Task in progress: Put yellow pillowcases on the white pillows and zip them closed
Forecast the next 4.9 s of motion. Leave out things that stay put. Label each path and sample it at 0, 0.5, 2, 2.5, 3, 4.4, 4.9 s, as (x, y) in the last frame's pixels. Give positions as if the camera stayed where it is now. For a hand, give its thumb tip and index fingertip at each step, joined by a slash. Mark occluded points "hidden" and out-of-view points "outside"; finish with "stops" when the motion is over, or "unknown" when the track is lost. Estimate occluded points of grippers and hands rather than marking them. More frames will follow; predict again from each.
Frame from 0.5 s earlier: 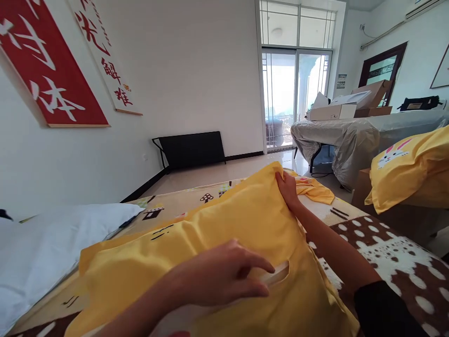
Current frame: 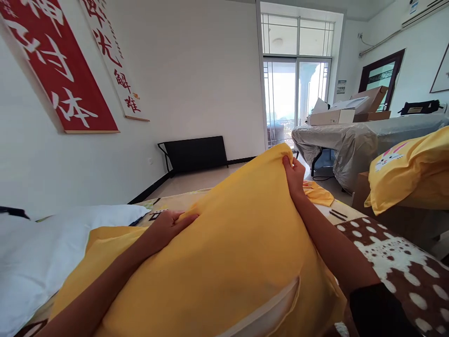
yellow rabbit-print pillowcase: (217, 253) (177, 236) (197, 220) (200, 220) (211, 220) (195, 230) (186, 236)
white pillow: (260, 318) (192, 307) (185, 285) (189, 285) (205, 275) (191, 282) (177, 286)
left hand: (197, 214)/(186, 228) (153, 194)/(136, 200) unknown
right hand: (284, 154)/(283, 165) (269, 147)/(269, 155) (278, 242)/(278, 243) (274, 240)/(266, 238) (281, 243)/(274, 239) (272, 241)/(265, 240) (276, 235)/(279, 237)

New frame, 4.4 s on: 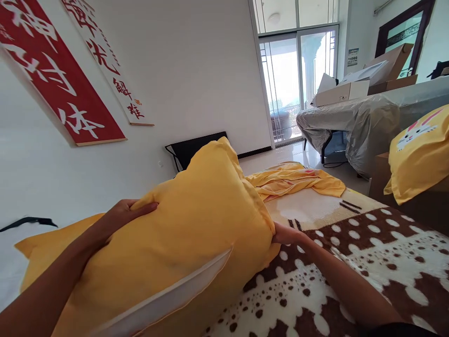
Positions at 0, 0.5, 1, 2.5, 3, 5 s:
yellow rabbit-print pillowcase: (175, 239) (164, 246) hidden (161, 238) (164, 236) (175, 231)
white pillow: (168, 300) (153, 305) hidden (182, 268) (186, 265) (181, 266)
left hand: (165, 206)/(156, 215) (150, 201)/(143, 214) unknown
right hand: (270, 243)/(261, 241) (275, 235)/(278, 237) (272, 221)/(265, 222) (255, 245)/(254, 247) (248, 237)/(249, 242) (261, 224)/(258, 221)

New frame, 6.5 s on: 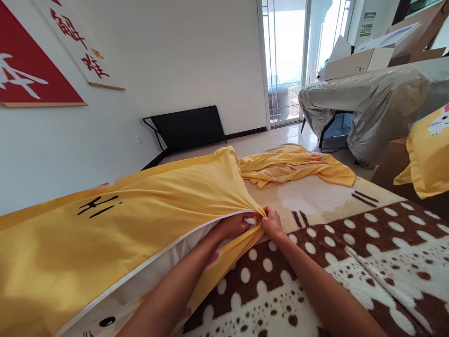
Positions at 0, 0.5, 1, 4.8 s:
white pillow: (154, 273) (158, 269) (157, 269) (166, 260)
left hand: (247, 225)/(260, 221) (253, 221)/(260, 217) (249, 221)/(260, 215) (260, 221)/(255, 223)
right hand: (264, 220)/(260, 216) (264, 219)/(260, 213) (264, 220)/(259, 214) (257, 226)/(254, 226)

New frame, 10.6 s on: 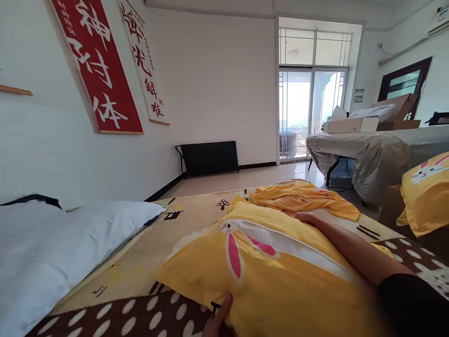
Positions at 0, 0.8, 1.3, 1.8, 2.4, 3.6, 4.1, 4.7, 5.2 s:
yellow rabbit-print pillowcase: (274, 271) (273, 261) (291, 252) (285, 245) (283, 245) (247, 230) (243, 226) stops
white pillow: (288, 245) (265, 221) (281, 224) (282, 215) (284, 205) (256, 235) (252, 241) (252, 245) (258, 237)
right hand: (291, 200)/(295, 210) (265, 210)/(265, 209) (329, 233)/(326, 227) (325, 207)/(329, 213) (314, 199)/(322, 204) (304, 211)/(310, 221) (265, 257)/(261, 246) (288, 241)/(288, 242) (315, 219)/(308, 210)

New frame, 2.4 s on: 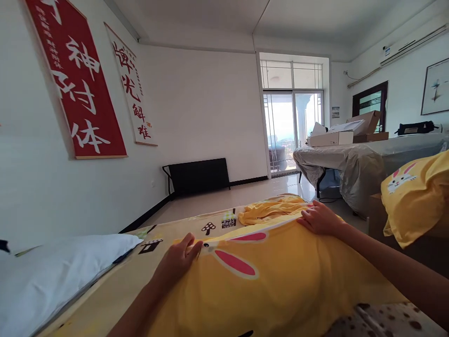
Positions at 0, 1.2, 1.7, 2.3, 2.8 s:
yellow rabbit-print pillowcase: (267, 276) (230, 260) (222, 258) (217, 264) (221, 261)
white pillow: (267, 228) (240, 265) (231, 276) (232, 281) (239, 269)
right hand: (297, 219)/(307, 222) (289, 232)/(297, 243) (245, 295)/(243, 280) (272, 270)/(274, 271) (301, 240)/(294, 230)

